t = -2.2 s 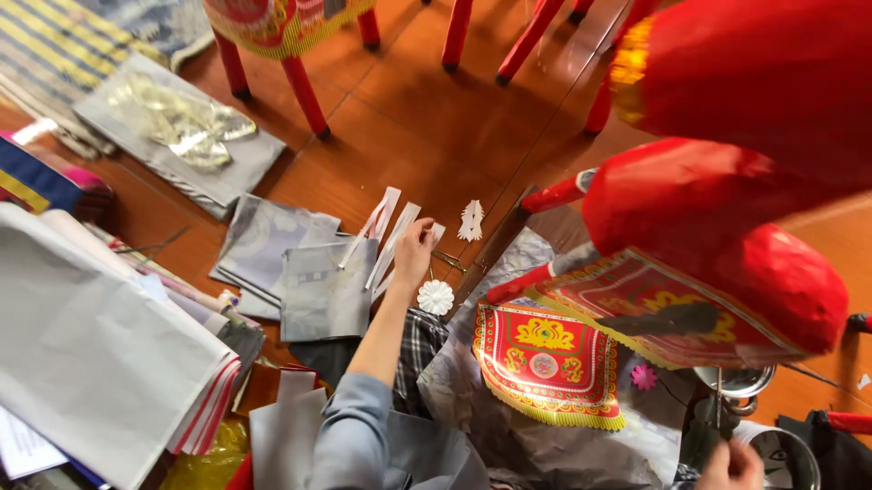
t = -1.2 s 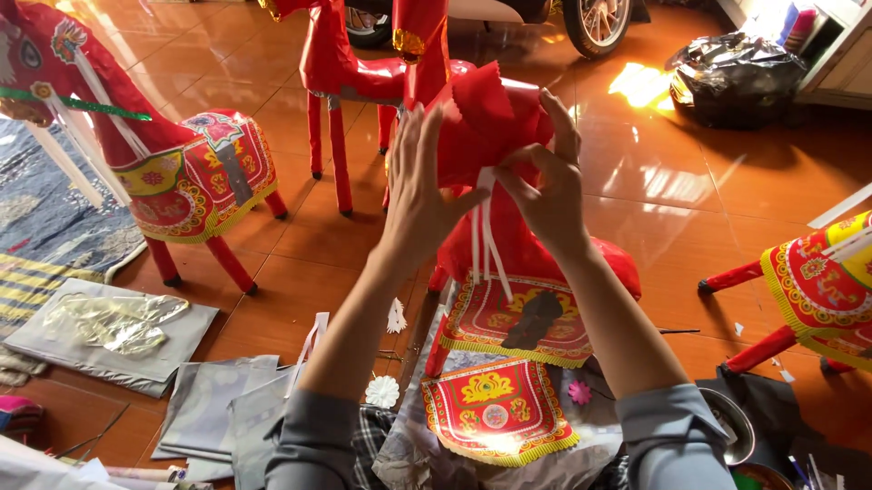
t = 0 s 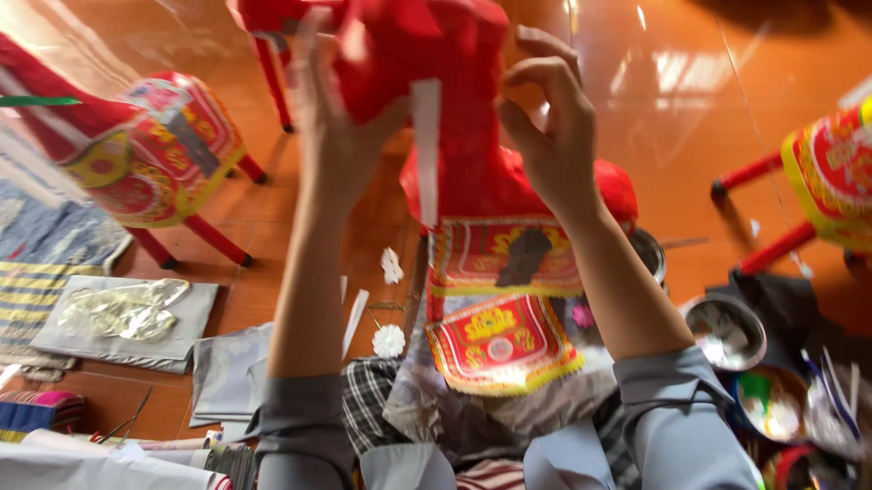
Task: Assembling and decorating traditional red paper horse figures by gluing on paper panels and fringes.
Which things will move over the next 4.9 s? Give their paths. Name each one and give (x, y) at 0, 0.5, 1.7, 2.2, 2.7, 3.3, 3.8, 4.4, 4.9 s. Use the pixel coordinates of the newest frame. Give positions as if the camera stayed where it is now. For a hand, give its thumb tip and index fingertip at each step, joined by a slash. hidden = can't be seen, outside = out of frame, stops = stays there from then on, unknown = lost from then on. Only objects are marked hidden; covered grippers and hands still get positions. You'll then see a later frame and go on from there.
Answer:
colorful feathered paper ornament: hidden hidden hidden (697, 336) (695, 299) hidden hidden (595, 287) (562, 324)
left hand: (412, 100)/(318, 19) (385, 314)/(383, 310) (386, 334)/(384, 341) (389, 335)/(386, 342) (391, 333)/(387, 341) (393, 334)/(391, 341) (392, 334)/(391, 340) (408, 347)/(411, 342) (484, 334)/(481, 311)
right hand: (504, 104)/(509, 91) (765, 392)/(764, 397) (695, 339)/(724, 343) (696, 337)/(708, 335) (703, 295)/(701, 286) (596, 257)/(597, 267) (608, 285)/(596, 283) (601, 302)/(594, 284) (567, 342)/(564, 289)

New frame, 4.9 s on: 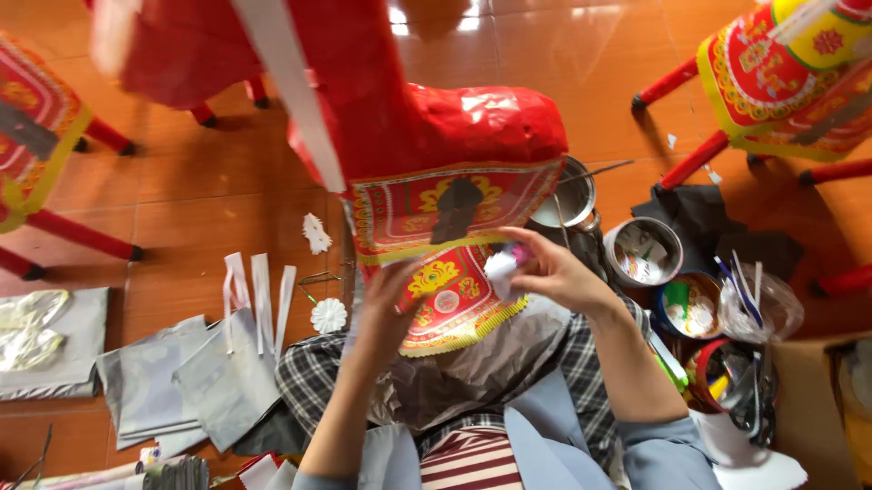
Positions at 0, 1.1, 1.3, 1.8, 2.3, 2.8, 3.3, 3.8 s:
colorful feathered paper ornament: (504, 268) (276, 78) (261, 16) (271, 14) (260, 21) (269, 15) stops
thin glue applicator stick: (561, 222) hidden hidden hidden hidden hidden hidden (581, 231)
left hand: (427, 294)/(421, 272) (268, 108)/(219, 126) (270, 44)/outside (269, 46)/outside (259, 50)/outside (237, 33)/outside (248, 82)/outside (228, 369)/(217, 361)
right hand: (511, 287)/(503, 233) (286, 71)/(302, 52) (274, 12)/outside (272, 11)/outside outside outside outside (579, 234)/(579, 233)

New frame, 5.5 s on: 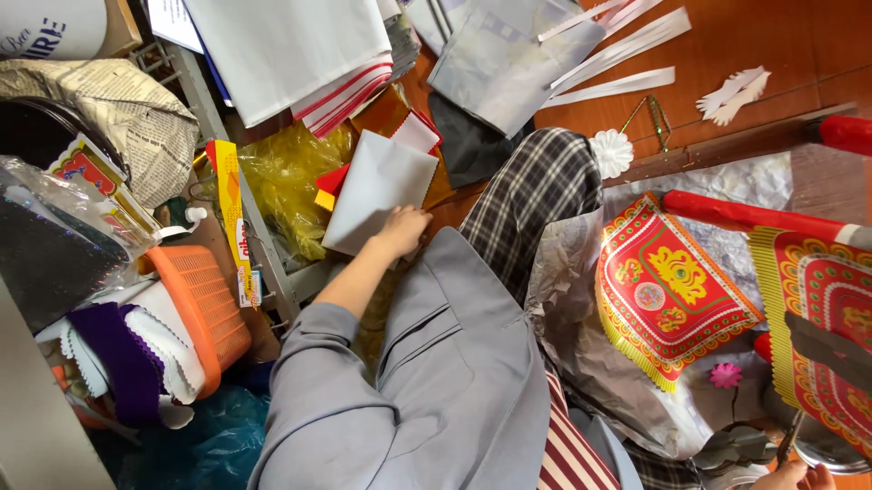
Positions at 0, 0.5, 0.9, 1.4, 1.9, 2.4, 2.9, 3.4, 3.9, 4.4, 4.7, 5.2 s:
thin glue applicator stick: hidden (808, 454) (808, 454) (808, 454) (808, 454) (808, 454) (808, 454) (808, 454) (808, 454) (808, 454) (808, 454) (795, 430)
yellow paper mane fringe with white back: hidden (405, 155) (515, 54) outside (851, 306) (811, 281) (821, 310) (793, 317) (837, 367) (766, 383) (646, 297) (646, 260)
cream serrated paper strip: hidden hidden hidden hidden hidden hidden (798, 219) (424, 214) (462, 240) stops
left hand: (423, 233)/(430, 220) (417, 205)/(416, 197) (516, 52)/(501, 47) (857, 331)/(846, 298) (802, 346)/(860, 292) (766, 322)/(807, 274) (704, 149)/(727, 150) (430, 183)/(433, 171) (722, 366)/(797, 313) (700, 356)/(711, 344) (638, 302)/(633, 311) (632, 289)/(625, 280)

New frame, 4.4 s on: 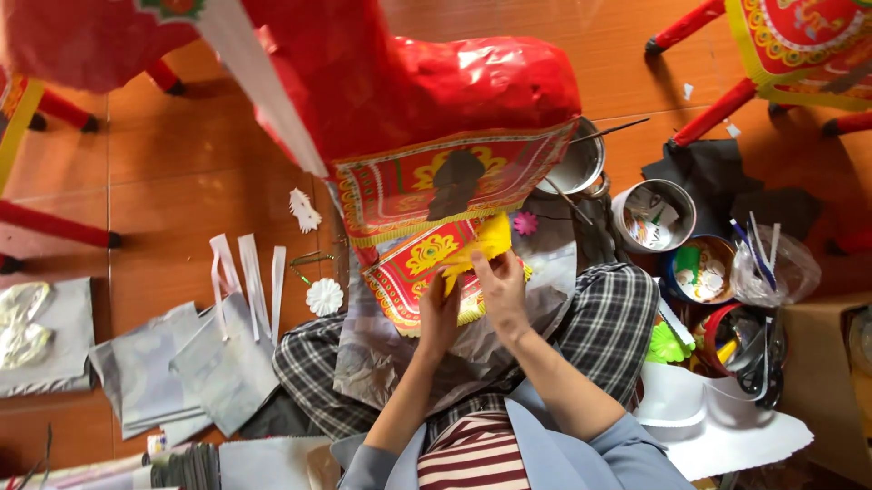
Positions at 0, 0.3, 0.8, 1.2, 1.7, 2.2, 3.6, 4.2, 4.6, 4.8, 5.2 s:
thin glue applicator stick: (568, 201) (568, 201) (550, 206) (586, 230) (450, 282) (466, 298) (465, 277) (464, 320) (538, 250) (585, 205) (555, 215)
yellow paper mane fringe with white back: (477, 249) (441, 289) (421, 274) (417, 275) (424, 275) (428, 273) (433, 277) stops
left hand: (463, 283)/(456, 271) (443, 297)/(453, 299) (442, 291)/(441, 289) (445, 297)/(439, 289) (449, 305)/(439, 296) (448, 306)/(435, 296) (448, 312)/(445, 305) (444, 302)/(441, 296) (444, 302)/(437, 296) (453, 304)/(445, 294) (431, 286)/(439, 288)
right hand: (479, 259)/(483, 249) (545, 215)/(548, 214) (551, 227)/(551, 210) (603, 241)/(599, 229) (488, 311)/(481, 304) (494, 324)/(487, 311) (485, 305)/(470, 285) (508, 351)/(488, 335) (535, 357)/(521, 344) (609, 250)/(597, 228) (563, 235)/(561, 220)

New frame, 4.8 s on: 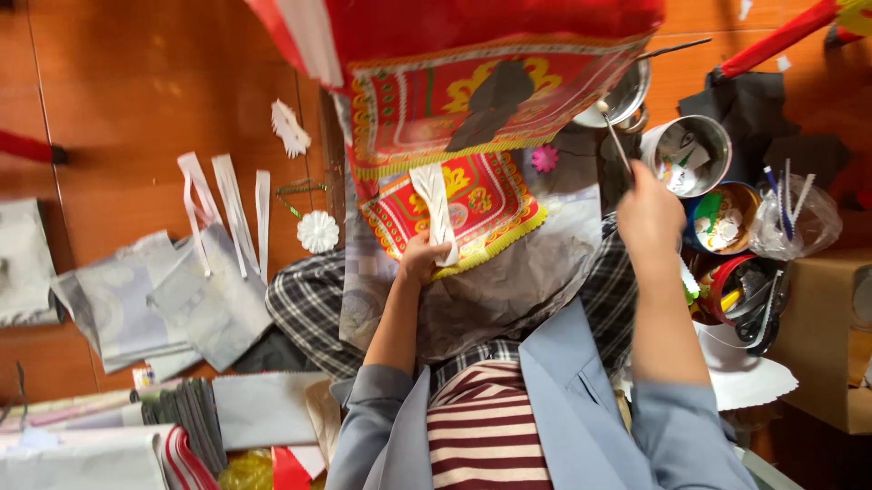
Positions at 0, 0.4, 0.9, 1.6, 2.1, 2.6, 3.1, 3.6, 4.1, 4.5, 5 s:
thin glue applicator stick: (617, 140) (575, 149) (557, 218) (430, 202) (438, 185) (455, 239) (459, 237) (453, 249) (465, 276) (528, 204) (605, 118)
yellow paper mane fringe with white back: (436, 212) (437, 212) (432, 213) (433, 213) (430, 214) (439, 211) (442, 211) (432, 212) (428, 206) (426, 208) (418, 195)
left hand: (454, 243)/(444, 231) (430, 223)/(438, 224) (432, 230)/(433, 226) (434, 232)/(437, 228) (432, 232)/(438, 229) (430, 231)/(435, 227) (434, 232)/(438, 227) (418, 218)/(439, 220) (433, 241)/(436, 225) (433, 242)/(435, 224) (424, 226)/(425, 225)
right hand: (637, 193)/(626, 168) (585, 173)/(583, 156) (585, 243)/(571, 227) (463, 233)/(452, 220) (456, 213)/(445, 196) (477, 261)/(461, 239) (479, 260)/(467, 241) (489, 286)/(475, 264) (501, 311)/(485, 292) (624, 229)/(614, 213) (440, 242)/(429, 237)

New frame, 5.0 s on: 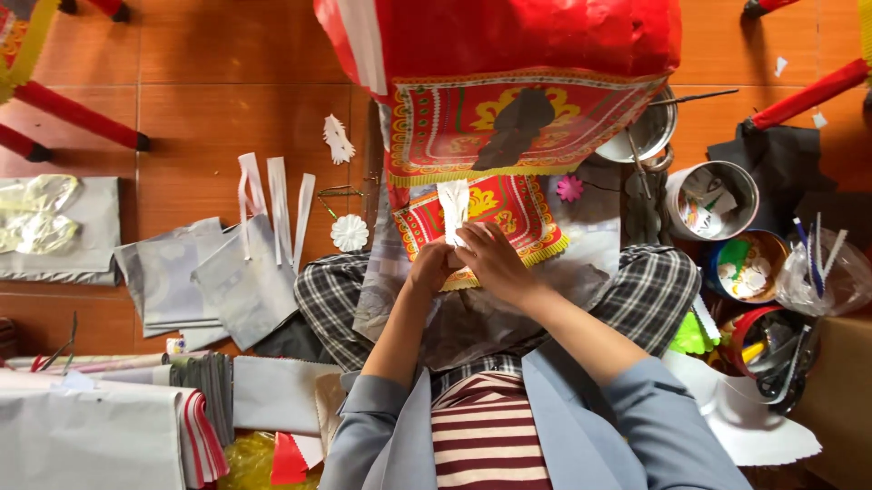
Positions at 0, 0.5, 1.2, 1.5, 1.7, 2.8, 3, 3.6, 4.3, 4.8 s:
yellow paper mane fringe with white back: (454, 212) (483, 211) (511, 161) (530, 138) (551, 126) (527, 107) (514, 100) hidden hidden hidden
left hand: (455, 243)/(456, 242) (417, 226)/(442, 219) (375, 187)/(346, 139) (380, 173)/(373, 137) (403, 175)/(383, 126) (352, 164)/(333, 116) (332, 150)/(309, 98) unknown
right hand: (469, 256)/(459, 249) (514, 210)/(513, 196) (661, 134)/(686, 108) (695, 110)/(701, 79) (696, 109)/(719, 65) (661, 117)/(698, 47) (667, 111)/(702, 49) unknown

